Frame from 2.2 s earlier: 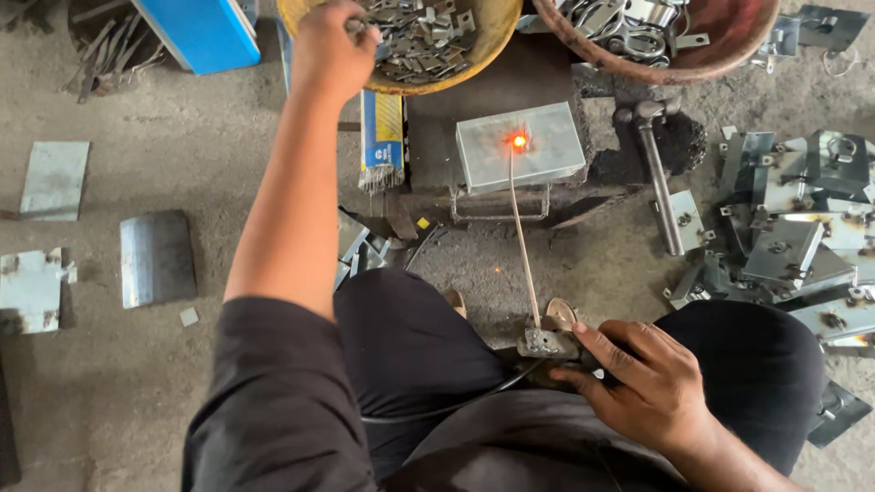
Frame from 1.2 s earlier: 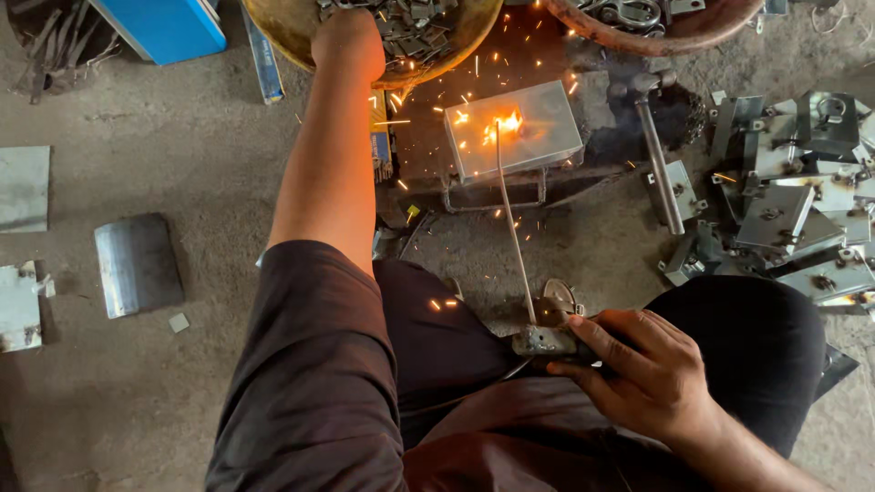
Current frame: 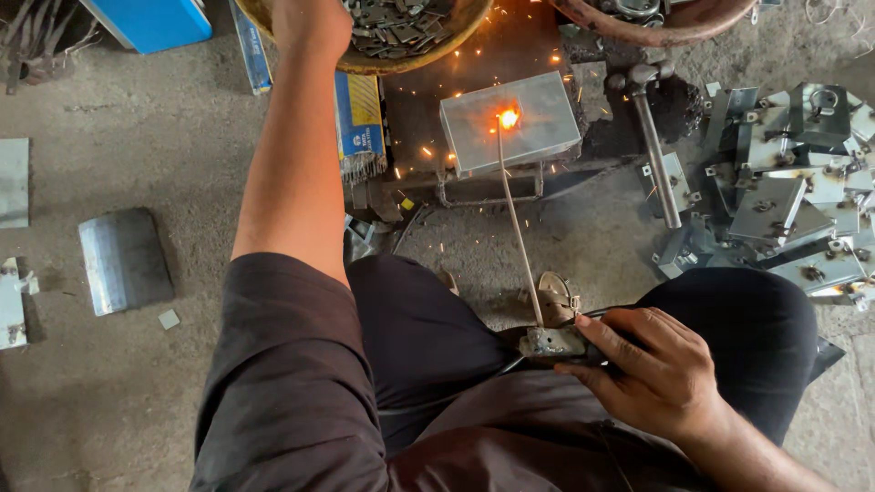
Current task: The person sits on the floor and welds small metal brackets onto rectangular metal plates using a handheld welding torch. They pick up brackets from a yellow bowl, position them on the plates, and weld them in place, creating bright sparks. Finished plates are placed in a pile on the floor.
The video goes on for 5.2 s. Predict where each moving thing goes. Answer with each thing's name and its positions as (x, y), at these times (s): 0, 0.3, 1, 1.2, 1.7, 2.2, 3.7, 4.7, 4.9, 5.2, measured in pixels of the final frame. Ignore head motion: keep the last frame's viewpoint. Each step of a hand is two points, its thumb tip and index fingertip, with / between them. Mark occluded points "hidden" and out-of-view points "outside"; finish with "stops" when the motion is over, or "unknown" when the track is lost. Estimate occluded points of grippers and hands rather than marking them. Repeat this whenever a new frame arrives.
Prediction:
welding electrode holder with rod: (571, 346) (573, 345) (709, 314) (728, 308) (725, 295) (732, 286) (751, 283) (736, 304) (739, 306) (706, 318)
small metal bracket: hidden hidden hidden hidden hidden hidden (477, 288) (589, 481) (518, 252) (460, 172)
right hand: (564, 368)/(581, 317) (564, 366)/(582, 315) (673, 321)/(720, 281) (693, 322)/(726, 298) (691, 304)/(726, 286) (705, 297)/(732, 274) (741, 308)/(767, 256) (739, 321)/(740, 270) (735, 334)/(742, 264) (645, 353)/(721, 276)

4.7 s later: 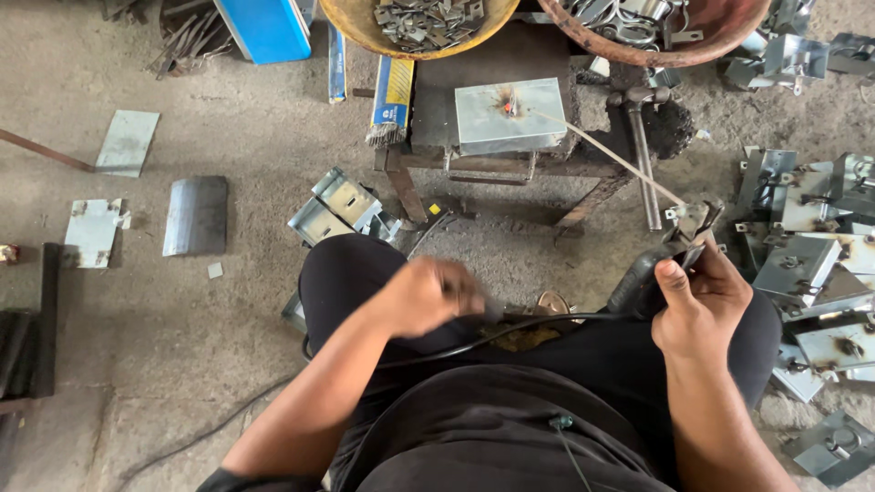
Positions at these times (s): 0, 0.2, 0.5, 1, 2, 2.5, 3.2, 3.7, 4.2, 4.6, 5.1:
welding electrode holder with rod: (670, 253) (665, 246) (632, 250) (607, 234) (616, 225) (617, 224) (619, 220) (516, 269) (460, 268) (452, 257) (449, 248)
small metal bracket: (488, 309) (479, 169) (463, 137) (463, 136) hidden hidden (466, 136) (473, 133) (473, 133) hidden hidden
left hand: (481, 306)/(487, 300) (470, 181)/(475, 190) (463, 149)/(466, 156) (467, 148)/(467, 164) (465, 151)/(466, 159) (463, 157)/(462, 154) (472, 144)/(471, 156) (513, 179)/(512, 191) (535, 225)/(542, 219) (540, 213)/(536, 213) (545, 226)/(535, 224)
right hand: (666, 261)/(679, 229) (653, 262)/(674, 217) (581, 278)/(647, 216) (561, 260)/(627, 196) (569, 254)/(622, 198) (570, 254)/(625, 194) (570, 259)/(632, 196) (499, 301)/(524, 232) (452, 299)/(463, 240) (446, 287)/(454, 234) (456, 276)/(449, 228)

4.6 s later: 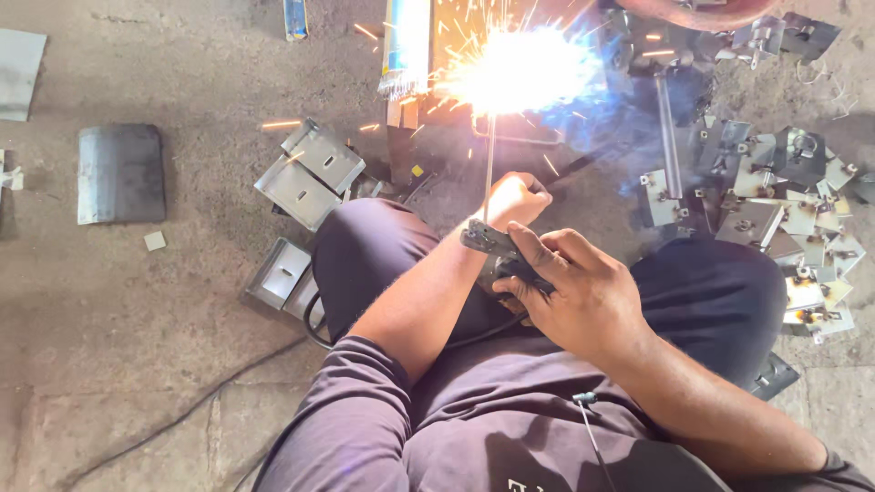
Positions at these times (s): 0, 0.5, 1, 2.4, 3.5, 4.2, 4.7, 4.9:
welding electrode holder with rod: (509, 254) (502, 243) (500, 238) (724, 211) (718, 192) (714, 185) (706, 184) (731, 189)
rectangular metal plate with welded center: (544, 71) (544, 71) (544, 71) (515, 83) (540, 77) (547, 83) stops
small metal bracket: hidden hidden hidden (453, 124) (567, 26) (582, 38) stops
small metal bracket: hidden hidden hidden hidden hidden (477, 196) (504, 189) (499, 157)
left hand: (550, 196)/(541, 195) (551, 209)/(536, 206) (540, 220)/(533, 208) (551, 107)/(567, 75) (475, 130)/(475, 23) (486, 214)/(486, 190) (498, 184)/(500, 179) (491, 156)/(490, 160)
right hand: (499, 287)/(513, 228) (507, 273)/(505, 220) (492, 271)/(501, 211) (764, 203)/(726, 189) (754, 185)/(713, 176) (663, 206)/(751, 162) (656, 212)/(741, 164) (669, 209)/(775, 172)

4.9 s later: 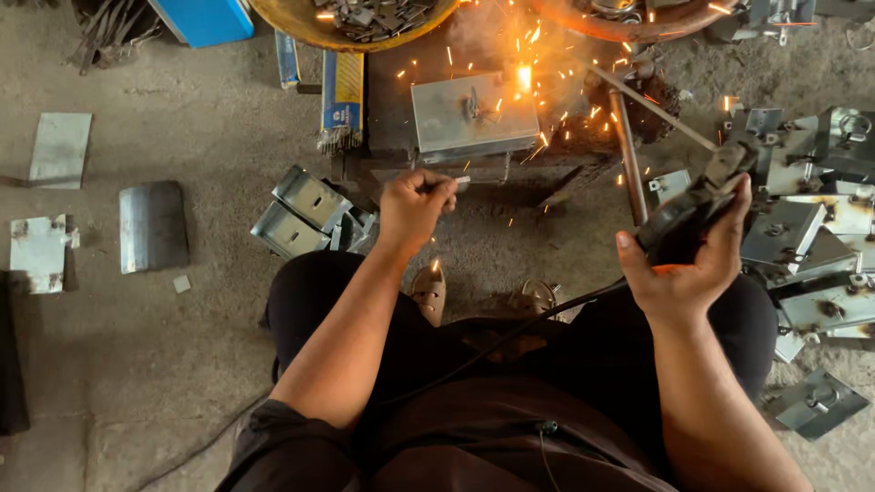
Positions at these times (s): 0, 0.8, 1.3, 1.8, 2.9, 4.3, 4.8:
welding electrode holder with rod: (690, 208) (615, 255) (610, 243) (610, 240) (612, 236) (432, 304) (425, 296)
small metal bracket: (461, 182) (423, 150) hidden hidden hidden (398, 157) (398, 157)
left hand: (451, 181)/(453, 185) (442, 152)/(443, 167) (442, 151)/(445, 162) (441, 152)/(444, 163) (443, 151)/(442, 161) (514, 267)/(519, 238) (502, 266)/(505, 249)
right hand: (625, 232)/(741, 186) (564, 285)/(643, 214) (566, 280)/(640, 212) (564, 279)/(636, 207) (568, 274)/(621, 217) (449, 328)/(438, 297) (444, 323)/(428, 291)

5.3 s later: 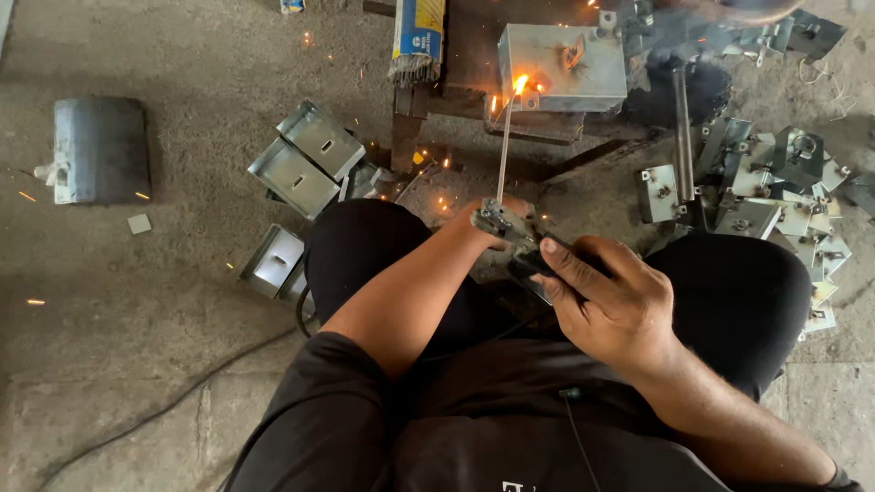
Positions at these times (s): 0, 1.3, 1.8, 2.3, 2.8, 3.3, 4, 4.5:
welding electrode holder with rod: (526, 246) (528, 235) (774, 205) (698, 309) (645, 332) (648, 332) hidden hidden
rectangular metal plate with welded center: (563, 68) (563, 68) (563, 68) (525, 78) (642, 120) (825, 220) hidden hidden
left hand: (528, 242)/(526, 224) (529, 244)/(530, 218) (542, 169)/(539, 149) (488, 115)/(478, 113) (576, 96)/(567, 107) (759, 176)/(745, 162) (315, 94)/(314, 86) (293, 238)/(291, 238)
right hand: (538, 275)/(544, 241) (537, 267)/(547, 228) (818, 217)/(769, 191) (724, 306)/(701, 301) (661, 333)/(644, 346) (670, 330)/(660, 353) (732, 259)/(723, 276) (572, 213)/(576, 211)

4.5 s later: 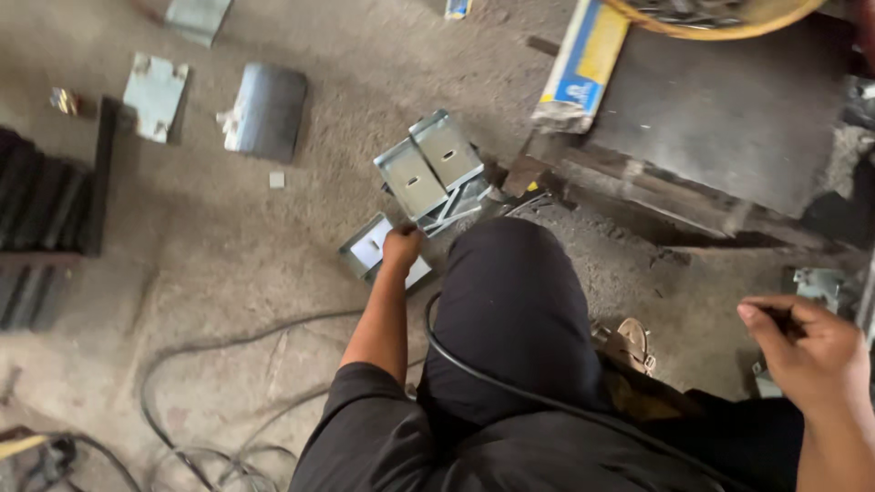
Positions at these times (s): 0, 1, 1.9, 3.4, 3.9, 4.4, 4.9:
rectangular metal plate with slot: (372, 247) (506, 151) (715, 232) (780, 231) (780, 231) (771, 235) (738, 226)
metal ring latch: hidden hidden hidden (793, 234) (694, 178) (712, 187) (704, 175)
metal-handled hammer: outside outside outside outside (823, 237) outside (852, 295)
left hand: (422, 227)/(420, 226) (458, 150)/(462, 140) (726, 182)/(734, 168) (834, 208)/(822, 204) (721, 146)/(706, 135) (733, 158)/(727, 143) (726, 147)/(717, 137)
right hand: (745, 309)/(748, 307) (713, 264)/(808, 222) (683, 257)/(701, 239) (835, 277)/(818, 273) (802, 289)/(834, 267) outside (770, 346)/(778, 331)

